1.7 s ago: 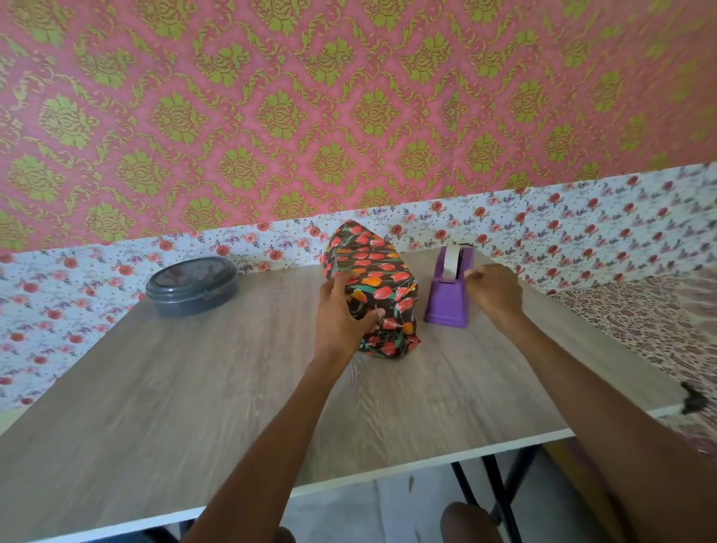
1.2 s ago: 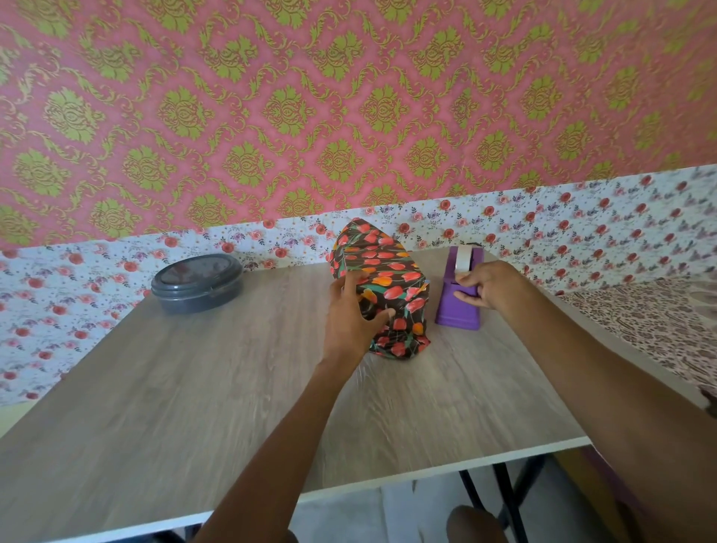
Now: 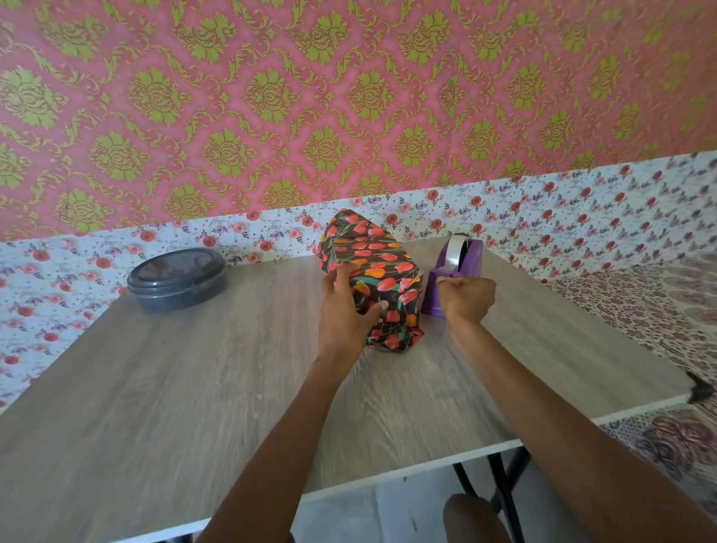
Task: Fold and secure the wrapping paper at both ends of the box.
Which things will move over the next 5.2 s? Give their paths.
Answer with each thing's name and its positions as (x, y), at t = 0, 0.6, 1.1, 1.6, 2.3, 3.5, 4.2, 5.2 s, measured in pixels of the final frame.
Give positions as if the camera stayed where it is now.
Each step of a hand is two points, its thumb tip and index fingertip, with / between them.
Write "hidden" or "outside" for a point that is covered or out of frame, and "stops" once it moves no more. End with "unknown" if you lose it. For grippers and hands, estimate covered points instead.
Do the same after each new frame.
box in tulip-print wrapping paper: (374, 278) (372, 278) (372, 277) (368, 276) (373, 275) (324, 291) (328, 306) (331, 309)
piece of clear tape: hidden (402, 304) (384, 309) hidden hidden hidden hidden hidden
left hand: (386, 299)/(353, 263) (384, 302)/(357, 265) (379, 306)/(357, 268) (372, 310)/(356, 268) (378, 306)/(353, 264) (314, 308)/(301, 265) (305, 298)/(290, 282) (329, 275)/(326, 283)
right hand: (445, 283)/(451, 289) (404, 303)/(400, 300) (384, 305)/(427, 250) (386, 295)/(433, 253) (380, 314)/(407, 280) (341, 307)/(338, 237) (333, 288)/(351, 295) (334, 304)/(348, 289)

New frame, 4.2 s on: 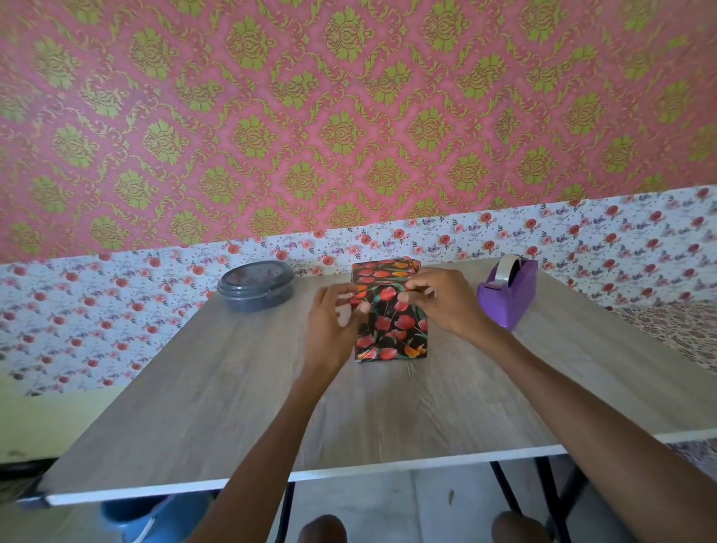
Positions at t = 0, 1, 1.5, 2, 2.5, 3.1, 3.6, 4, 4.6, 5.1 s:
left hand: (370, 302)/(357, 288) (391, 283)/(388, 290) (373, 289)/(384, 283) (378, 283)/(384, 282) (377, 284)/(390, 277) (377, 281)/(383, 278) (378, 275)/(388, 265) (364, 268)/(379, 273) (372, 283)/(379, 277) (375, 280)/(382, 277)
right hand: (394, 295)/(409, 302) (393, 310)/(406, 297) (410, 293)/(416, 294) (423, 284)/(392, 288) (415, 286)/(390, 290) stops

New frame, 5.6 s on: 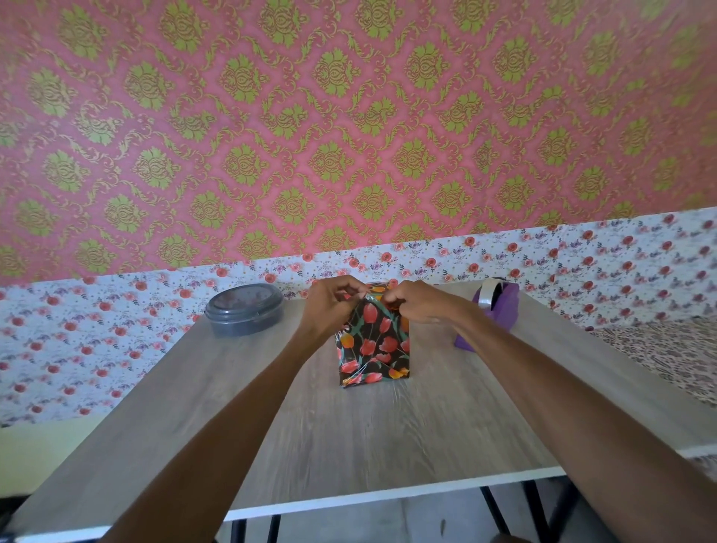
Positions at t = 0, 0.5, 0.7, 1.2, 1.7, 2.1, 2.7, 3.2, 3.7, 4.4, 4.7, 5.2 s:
box in tulip-print wrapping paper: (374, 336) (377, 335) (378, 334) (384, 337) (389, 340) stops
left hand: (358, 295)/(366, 294) (370, 295)/(380, 293) (383, 289)/(383, 289) (356, 324)/(361, 316) (359, 323)/(364, 318) (356, 318)/(362, 314) (364, 326)/(362, 319) (361, 322)/(361, 316) (362, 316)/(365, 312) (356, 324)/(367, 320) (358, 326)/(366, 321) (368, 336)/(367, 327)
right hand: (404, 308)/(381, 311) (394, 320)/(405, 316) (400, 319)/(413, 314) (403, 321)/(416, 315) (381, 319)/(385, 317) (385, 305)/(385, 306) (388, 326)/(379, 302) (378, 315)/(384, 298) (377, 303)/(390, 316) (375, 318)/(375, 302) (376, 312)/(386, 309) (380, 314)/(390, 309)

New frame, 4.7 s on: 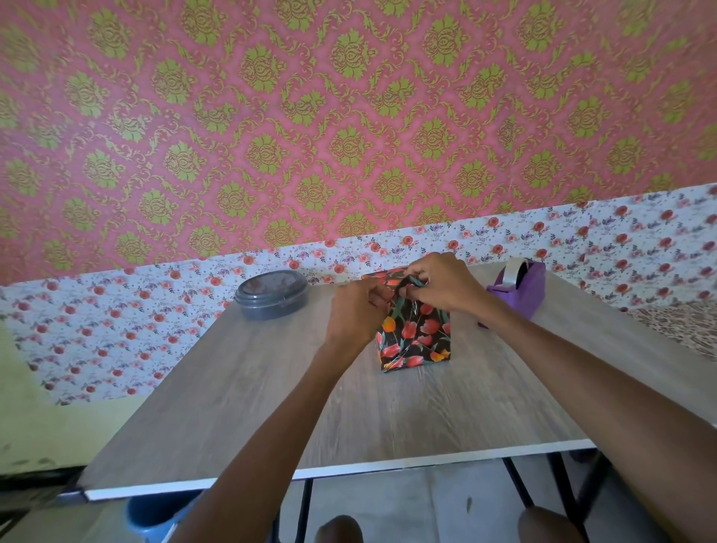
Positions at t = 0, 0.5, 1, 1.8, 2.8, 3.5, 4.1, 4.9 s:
left hand: (382, 306)/(389, 300) (391, 315)/(391, 306) (382, 306)/(392, 297) (372, 306)/(379, 297) (382, 310)/(383, 279) (381, 309)/(394, 291) (376, 311)/(379, 307) (390, 312)/(386, 299)
right hand: (399, 292)/(408, 289) (402, 294)/(412, 289) (402, 292)/(425, 296) (397, 290)/(395, 291) (394, 271)/(390, 289) (395, 285)/(396, 282) (403, 298)/(402, 282) (431, 311)/(426, 300)

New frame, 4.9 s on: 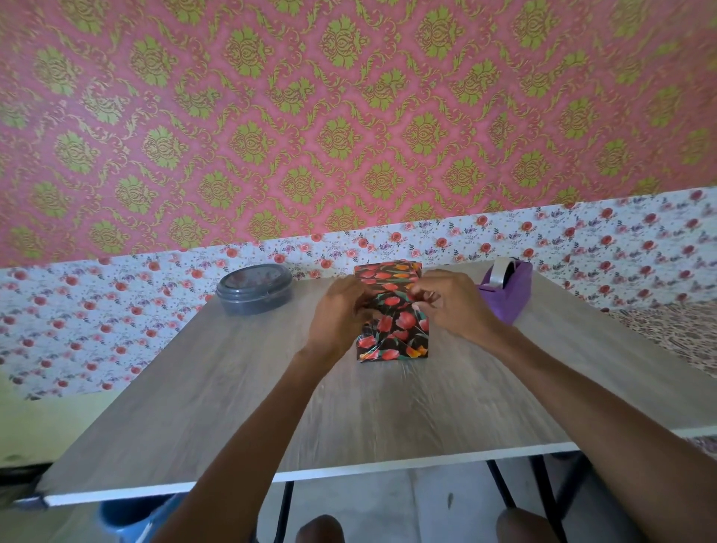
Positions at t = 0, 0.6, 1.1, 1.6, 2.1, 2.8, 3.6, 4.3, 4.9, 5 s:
box in tulip-print wrapping paper: (391, 311) (390, 310) (389, 309) (390, 309) (389, 306) (389, 300) (424, 297) stops
left hand: (376, 310)/(371, 297) (373, 298)/(385, 298) (378, 313)/(384, 305) (374, 314)/(388, 306) (377, 327)/(381, 319) (387, 317)/(365, 283) (433, 316)/(403, 276) stops
right hand: (417, 310)/(413, 299) (415, 306)/(405, 297) (411, 306)/(402, 304) (415, 303)/(403, 306) (411, 325)/(404, 306) (392, 319)/(421, 278) (511, 276)/(518, 291) (501, 288)/(507, 293) (503, 285)/(502, 289) (514, 281)/(511, 282)

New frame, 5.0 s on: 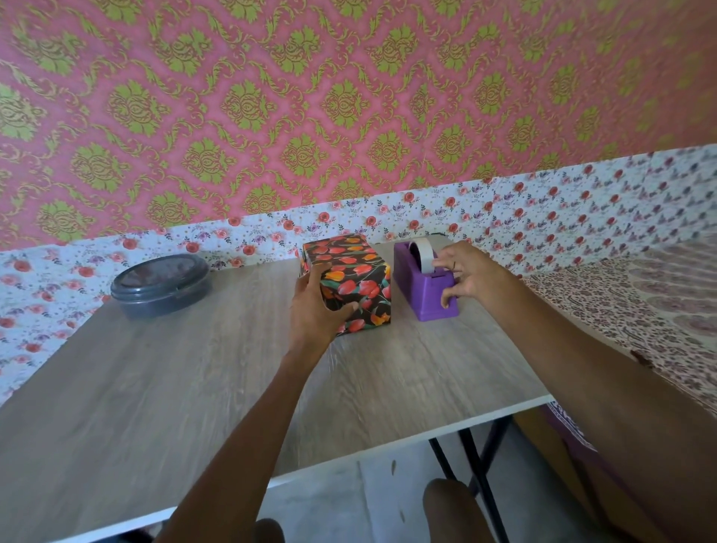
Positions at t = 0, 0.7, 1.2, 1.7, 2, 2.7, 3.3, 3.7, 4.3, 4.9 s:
piece of clear tape: hidden hidden (445, 289) (374, 301) (374, 289) (363, 309) (358, 306) hidden hidden hidden
left hand: (360, 301)/(327, 264) (359, 302)/(328, 263) (359, 301)/(326, 263) (360, 303)/(327, 265) (359, 303)/(326, 264) (357, 304)/(327, 265) (359, 305)/(328, 265) (346, 315)/(327, 268) (356, 299)/(328, 263) (360, 297)/(323, 266)
right hand: (438, 259)/(434, 260) (435, 292)/(443, 288) (449, 296)/(455, 294) (375, 301)/(376, 294) (379, 287)/(375, 285) (362, 308)/(372, 242) (359, 304)/(333, 244) (360, 302)/(331, 244) (370, 297)/(384, 252) (372, 299)/(380, 252)

